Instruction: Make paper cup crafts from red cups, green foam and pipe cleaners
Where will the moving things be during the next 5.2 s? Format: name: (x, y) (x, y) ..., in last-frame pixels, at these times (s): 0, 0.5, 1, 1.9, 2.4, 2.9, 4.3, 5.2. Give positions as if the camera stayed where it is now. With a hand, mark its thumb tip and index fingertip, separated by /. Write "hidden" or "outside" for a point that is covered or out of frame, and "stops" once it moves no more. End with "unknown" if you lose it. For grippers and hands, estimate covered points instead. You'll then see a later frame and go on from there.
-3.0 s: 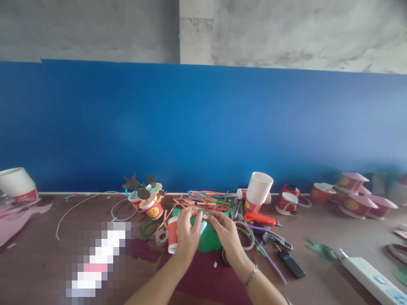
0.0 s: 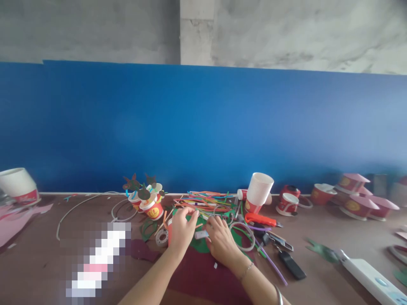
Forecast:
red paper cup with orange pipe cleaners: (171, 236) (171, 236) (171, 236) (178, 239) hidden hidden (189, 242) (182, 233)
white glue tube: (202, 235) (210, 227) (210, 223) (210, 230) (217, 239) stops
left hand: (196, 211)/(197, 216) (198, 215)/(199, 217) (194, 213)/(194, 214) (201, 222)/(206, 223) (206, 237)/(215, 241) (204, 236)/(213, 238) (188, 215)/(194, 214) (206, 237)/(210, 241)
right hand: (209, 236)/(203, 231) (210, 228)/(209, 228) (212, 226)/(211, 225) (213, 222)/(210, 221) (221, 209)/(221, 212) (220, 210)/(221, 214) (223, 211)/(221, 211) (228, 226)/(222, 228)

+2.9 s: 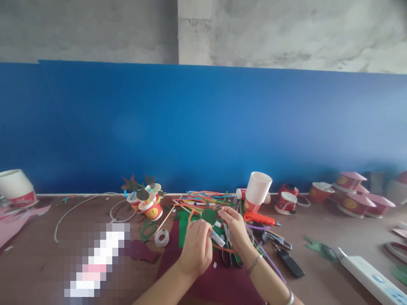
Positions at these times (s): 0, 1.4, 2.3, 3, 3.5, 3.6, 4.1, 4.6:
red paper cup with orange pipe cleaners: hidden (188, 242) (181, 233) stops
left hand: (203, 235)/(212, 237) (187, 215)/(192, 214) (205, 236)/(209, 240) (198, 238)/(204, 236) (200, 233)/(208, 231) (199, 228)/(208, 227) (204, 225)/(212, 214) (203, 224)/(208, 223)
right hand: (218, 210)/(219, 213) (221, 211)/(220, 211) (227, 225)/(221, 227) (233, 230)/(233, 233) (217, 220)/(217, 223) (215, 223)/(214, 224) (217, 226)/(214, 224) (217, 229)/(212, 227)

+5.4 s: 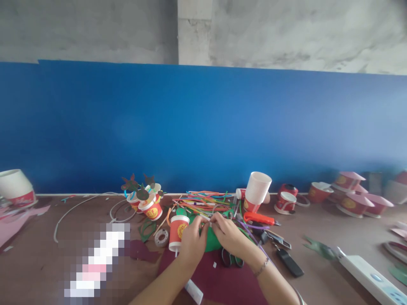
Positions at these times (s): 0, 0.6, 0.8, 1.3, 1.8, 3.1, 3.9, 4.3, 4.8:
left hand: (206, 223)/(208, 226) (205, 224)/(208, 226) (202, 216)/(206, 220) (202, 214)/(208, 224) (196, 216)/(198, 206) (205, 221)/(207, 227) stops
right hand: (215, 224)/(212, 227) (218, 219)/(218, 222) (232, 223)/(229, 226) (213, 220)/(213, 226) (217, 216)/(215, 221) (216, 221)/(213, 224) (210, 217)/(212, 226) (210, 216)/(217, 228) (214, 212)/(213, 220)

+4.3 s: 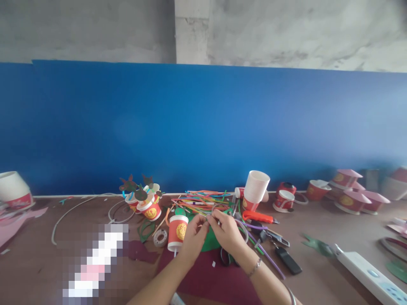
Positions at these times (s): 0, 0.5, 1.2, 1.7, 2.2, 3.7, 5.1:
red paper cup with orange pipe cleaners: (177, 233) (177, 233) (177, 233) (177, 233) (177, 233) (171, 234) (183, 248)
white glue tube: (177, 300) (177, 300) (177, 300) (177, 300) (192, 276) (214, 235) (214, 235)
small green foam piece: (208, 217) (208, 217) (207, 218) (201, 214) hidden hidden (217, 208)
left hand: (210, 220)/(208, 227) (207, 220)/(206, 225) (206, 222)/(207, 228) (200, 218)/(200, 222) (195, 215)/(198, 218) (200, 220)/(202, 223) (183, 222)/(186, 218)
right hand: (209, 216)/(216, 227) (212, 212)/(212, 220) (211, 220)/(206, 226) (215, 228)/(216, 239) (197, 279)/(202, 286) (209, 213)/(209, 224) (214, 211)/(216, 208)

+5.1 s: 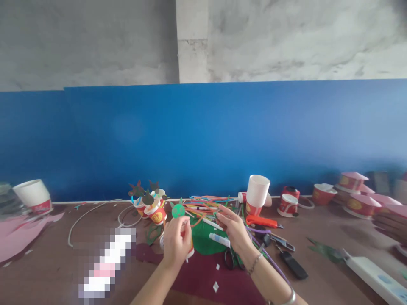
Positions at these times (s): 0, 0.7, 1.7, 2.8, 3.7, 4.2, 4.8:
small green foam piece: (219, 211) (219, 214) (214, 210) (212, 209) (207, 209) (208, 209) (211, 208)
left hand: (187, 224)/(189, 221) (189, 231)/(192, 226) (192, 238)/(198, 234) (195, 241)/(202, 239) (195, 241)/(201, 239) (195, 241)/(201, 239) (192, 235)/(197, 233)
right hand: (216, 213)/(218, 211) (218, 215)/(222, 217) (209, 221)/(215, 206) (208, 222)/(214, 209) (206, 222)/(209, 209) (206, 222)/(210, 210) (213, 214)/(214, 210)

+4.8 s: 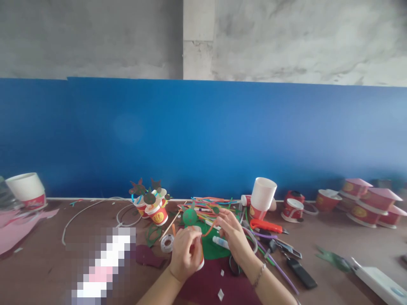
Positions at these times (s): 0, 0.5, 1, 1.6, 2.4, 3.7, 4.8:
small green foam piece: (216, 210) (217, 219) (216, 222) (215, 223) (218, 219) (217, 221) (217, 222)
left hand: (196, 238)/(202, 236) (193, 235)/(199, 231) (195, 238)/(201, 235) (200, 243)/(207, 242) (201, 245)/(208, 246) (199, 241)/(207, 241) (202, 230)/(203, 232)
right hand: (218, 216)/(219, 212) (218, 221)/(220, 224) (216, 221)/(218, 223) (215, 222)/(219, 227) (214, 222)/(221, 218) (217, 217)/(221, 223) (217, 220)/(221, 222)

